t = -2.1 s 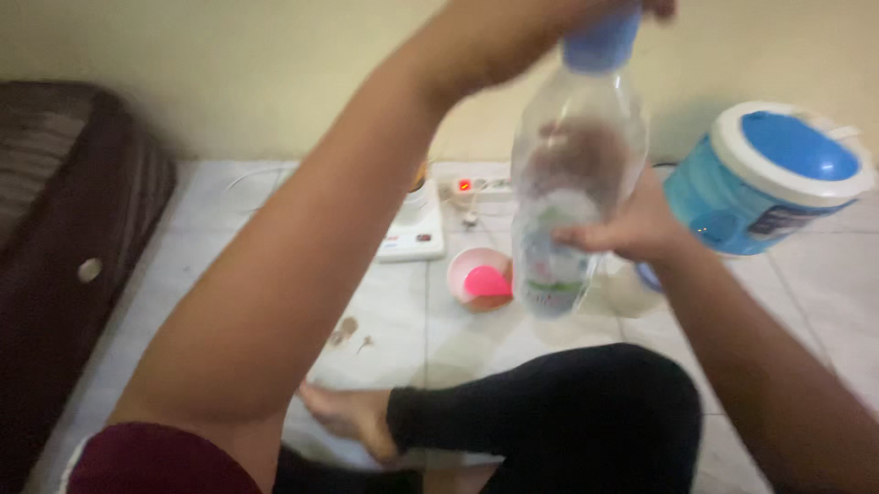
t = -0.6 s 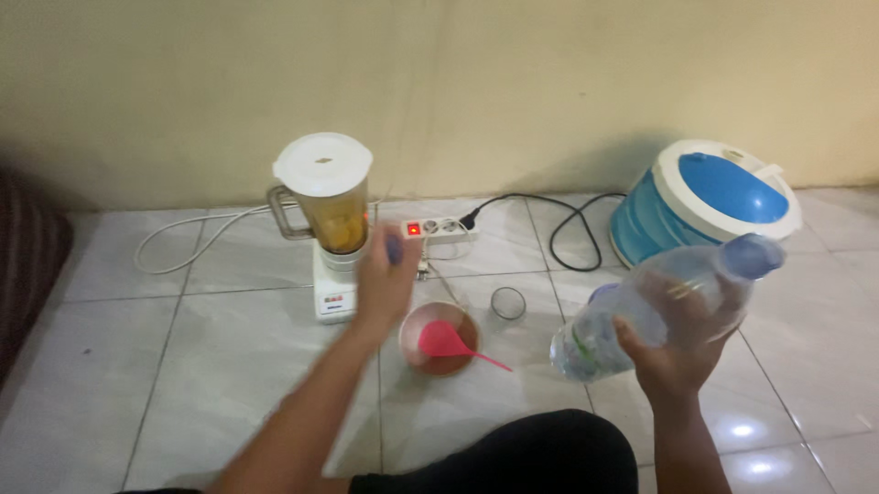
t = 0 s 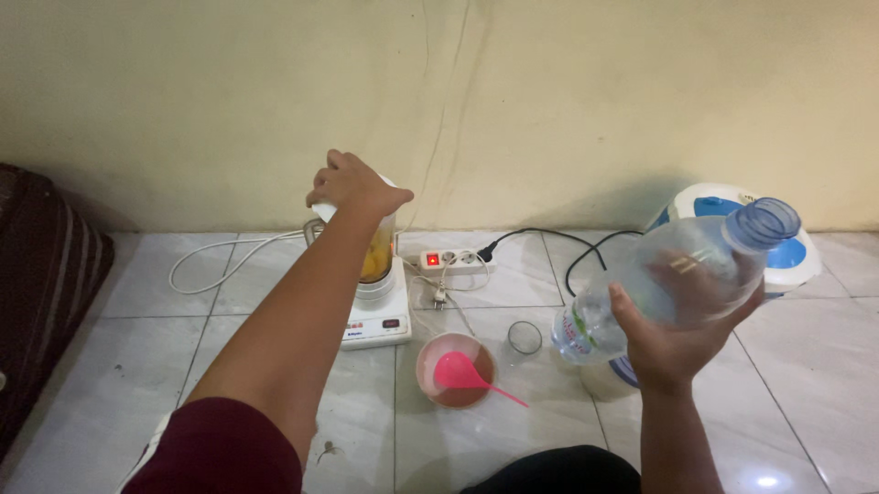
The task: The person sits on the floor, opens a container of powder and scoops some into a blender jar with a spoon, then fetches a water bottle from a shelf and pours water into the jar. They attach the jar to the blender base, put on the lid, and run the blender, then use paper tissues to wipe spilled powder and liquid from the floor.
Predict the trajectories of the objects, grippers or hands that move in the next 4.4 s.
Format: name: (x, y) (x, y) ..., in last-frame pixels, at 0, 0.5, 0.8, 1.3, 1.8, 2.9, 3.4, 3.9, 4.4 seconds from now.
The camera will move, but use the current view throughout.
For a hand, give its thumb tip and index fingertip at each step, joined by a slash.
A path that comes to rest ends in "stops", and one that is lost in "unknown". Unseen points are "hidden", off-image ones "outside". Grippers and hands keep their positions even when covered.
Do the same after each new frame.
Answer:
clear plastic water bottle: (666, 285) (644, 291) (612, 284) (530, 218) (538, 198) (525, 195) (530, 199) (511, 208) (484, 145)
white blender lid: (352, 196) (359, 192) (360, 177) (397, 274) (473, 272) (465, 261) (467, 266) (459, 271) (389, 260)
left hand: (406, 199)/(340, 164) (405, 203)/(345, 171) (409, 182)/(345, 145) (367, 227)/(400, 233) (422, 241)/(487, 218) (417, 233)/(475, 212) (417, 239)/(482, 225) (410, 240)/(468, 224) (326, 229)/(376, 195)
right hand: (614, 288)/(742, 266) (602, 298)/(721, 267) (570, 292)/(668, 237) (509, 226)/(515, 170) (511, 193)/(474, 147) (487, 203)/(448, 153) (493, 197)/(447, 164) (469, 228)/(456, 159) (461, 169)/(510, 73)

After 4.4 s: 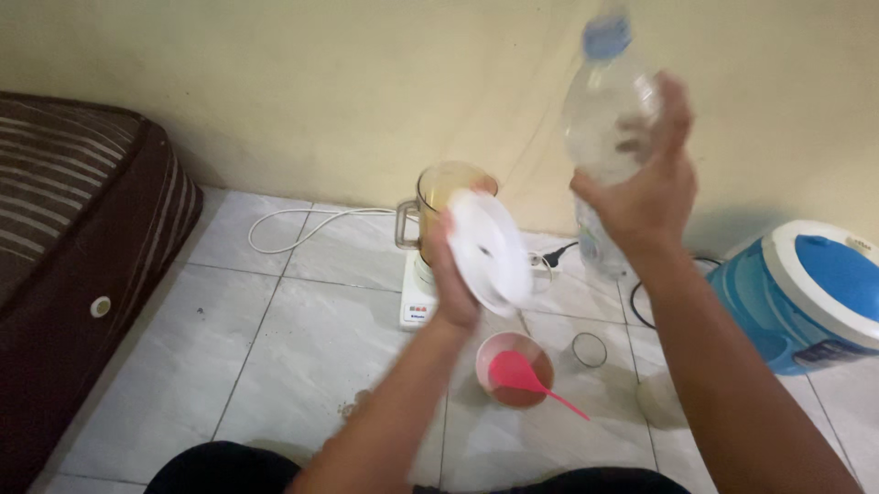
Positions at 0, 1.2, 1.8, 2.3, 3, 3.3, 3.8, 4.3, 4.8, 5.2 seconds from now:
clear plastic water bottle: (611, 151) (535, 252) (596, 247) (603, 256) (611, 261) (615, 264) (618, 263) (588, 213) (460, 308) (404, 365)
white blender lid: (488, 252) (501, 365) (583, 349) (588, 353) (590, 354) (593, 351) (596, 351) (582, 338) (385, 239) (382, 296)
left hand: (435, 213)/(480, 186) (469, 314)/(522, 320) (542, 291)/(621, 303) (548, 293)/(628, 309) (546, 293)/(630, 307) (547, 293)/(621, 301) (551, 292)/(625, 299) (538, 286)/(607, 301) (396, 216)/(386, 168) (416, 308)/(385, 250)
right hand: (577, 172)/(663, 81) (509, 271)/(557, 175) (554, 260)/(554, 163) (555, 268)/(549, 176) (550, 271)/(536, 183) (550, 270)/(536, 183) (549, 269)/(536, 182) (557, 239)/(582, 137) (435, 334)/(502, 253) (384, 386)/(436, 320)

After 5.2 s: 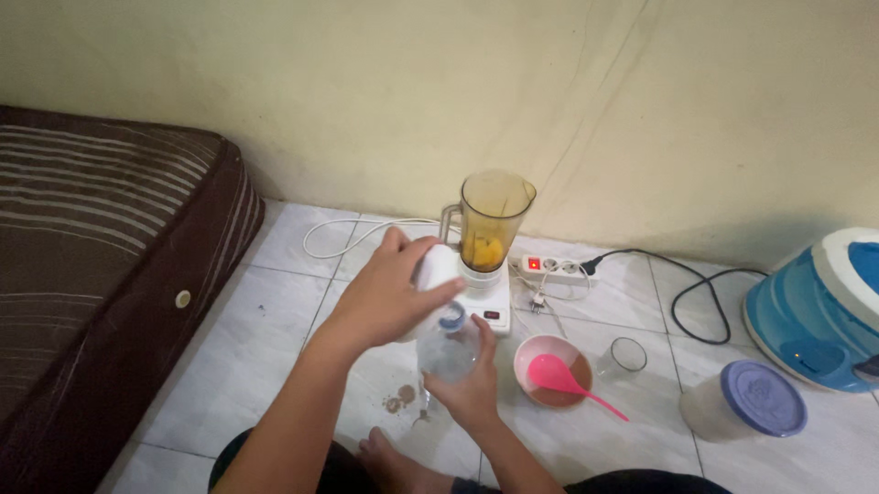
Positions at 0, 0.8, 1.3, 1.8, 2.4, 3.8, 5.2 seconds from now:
clear plastic water bottle: (449, 354) (464, 363) (464, 363) (464, 363) (464, 363) (465, 365) (286, 310)
blue bottle cap: hidden hidden hidden hidden hidden (462, 335) (248, 272)
white blender lid: (434, 281) (494, 181) (486, 190) (484, 192) (495, 193) stops
left hand: (465, 291)/(435, 243) (532, 192)/(482, 163) (532, 195)/(478, 173) (542, 188)/(495, 151) (473, 323)/(475, 302) (478, 388)/(466, 324) (272, 306)/(216, 282)
right hand: (428, 376)/(477, 317) (478, 401)/(543, 344) (532, 399)/(593, 361) (533, 398)/(588, 359) (475, 389)/(513, 329) (457, 349)/(470, 325) (533, 294)/(549, 303)

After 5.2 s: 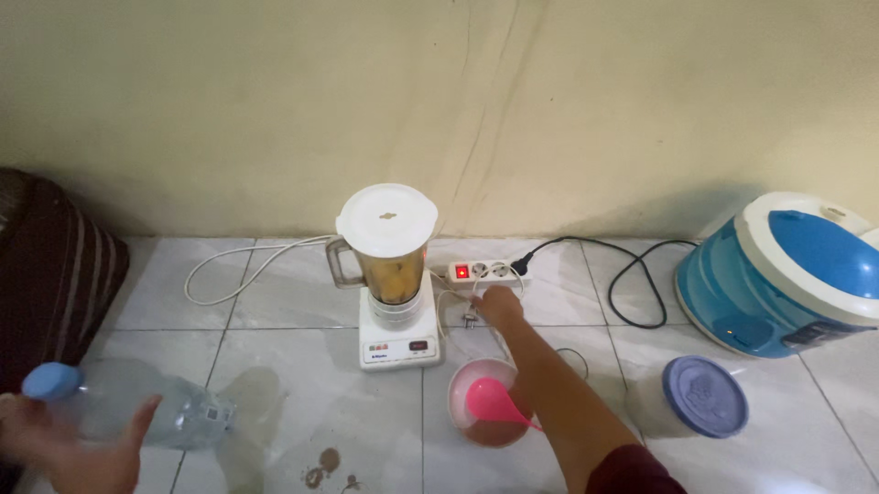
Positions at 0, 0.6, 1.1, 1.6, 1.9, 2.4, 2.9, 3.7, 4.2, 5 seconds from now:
white blender plug with cord: (471, 314) (488, 300) (526, 224) (500, 232) (503, 248) (502, 264) (504, 262) (500, 264) stops
left hand: (131, 395)/(22, 393) (415, 405)/(417, 355) (443, 387)/(452, 325) (434, 369)/(438, 315) (428, 366)/(436, 326) (421, 362)/(438, 329) (423, 361)/(438, 328) (420, 362)/(437, 329) (421, 362)/(437, 329) (431, 359)/(437, 327)
right hand: (469, 297)/(487, 302) (478, 294)/(486, 294) (525, 225)/(520, 214) (501, 235)/(499, 228) (506, 250)/(506, 244) (501, 268)/(499, 260) (503, 264)/(502, 258) (499, 260)/(505, 262) (497, 264)/(505, 265) (510, 278)/(524, 249)

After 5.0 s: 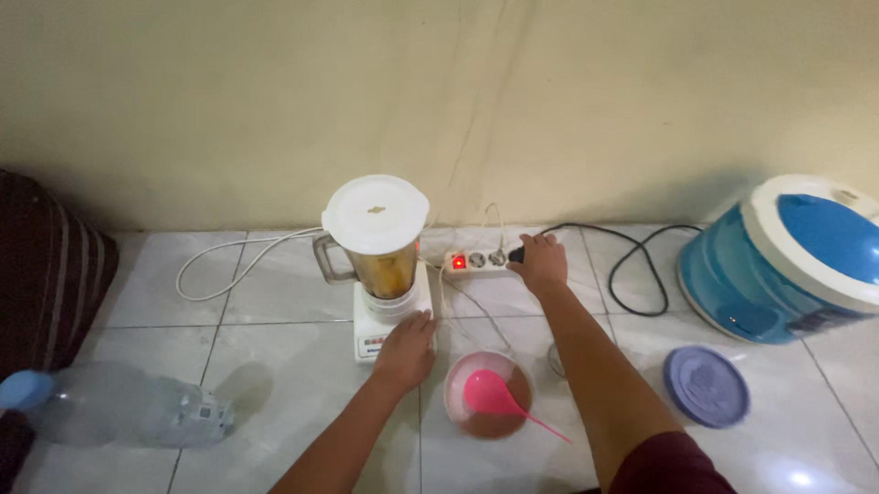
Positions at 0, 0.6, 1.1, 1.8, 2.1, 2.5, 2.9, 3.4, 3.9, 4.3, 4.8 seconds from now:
left hand: (429, 350)/(435, 319) (427, 395)/(429, 364) (407, 465)/(390, 382) (366, 481)/(335, 364) (384, 473)/(367, 336) (431, 429)/(408, 307) (548, 403)/(559, 325) (625, 258)/(657, 193) (746, 223)/(808, 76) outside unknown
right hand: (508, 267)/(522, 237) (461, 347)/(473, 297) (424, 427)/(454, 357) (442, 430)/(454, 311) (445, 437)/(477, 259) (521, 412)/(580, 264) (584, 373)/(633, 289) (641, 259)/(667, 198) (765, 232)/(814, 136) outside unknown

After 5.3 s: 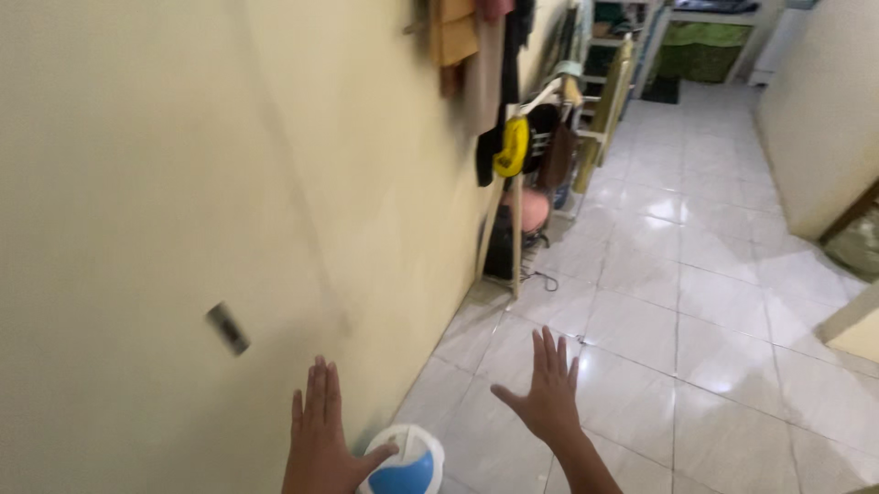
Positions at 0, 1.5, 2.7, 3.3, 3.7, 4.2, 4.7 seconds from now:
left hand: (394, 448)/(329, 359) (716, 282)/(740, 227) outside outside outside outside outside
right hand: (492, 385)/(537, 326) (847, 372)/outside outside outside outside unknown

